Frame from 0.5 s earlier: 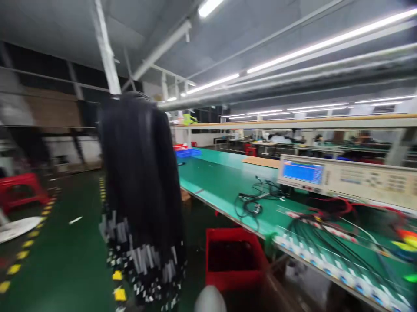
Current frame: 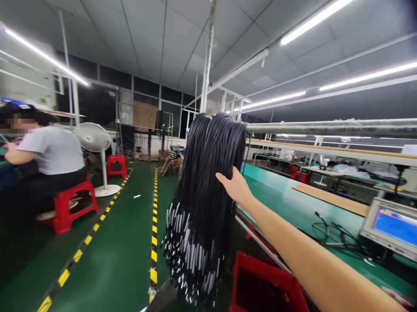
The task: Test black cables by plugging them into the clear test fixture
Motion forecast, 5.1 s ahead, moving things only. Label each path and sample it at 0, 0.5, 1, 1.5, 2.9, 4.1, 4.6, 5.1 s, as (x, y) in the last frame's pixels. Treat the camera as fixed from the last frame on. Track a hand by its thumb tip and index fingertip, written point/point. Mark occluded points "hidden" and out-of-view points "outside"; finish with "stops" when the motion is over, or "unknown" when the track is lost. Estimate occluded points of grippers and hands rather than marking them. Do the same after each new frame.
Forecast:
small bunch of black cables: (231, 178) (260, 190) (278, 190) (264, 178) (339, 217) (360, 235) stops
right hand: (220, 175)/(224, 169) (254, 170)/(257, 179) (264, 167)/(264, 168) (260, 135)/(256, 137) (319, 205)/(320, 208) outside unknown

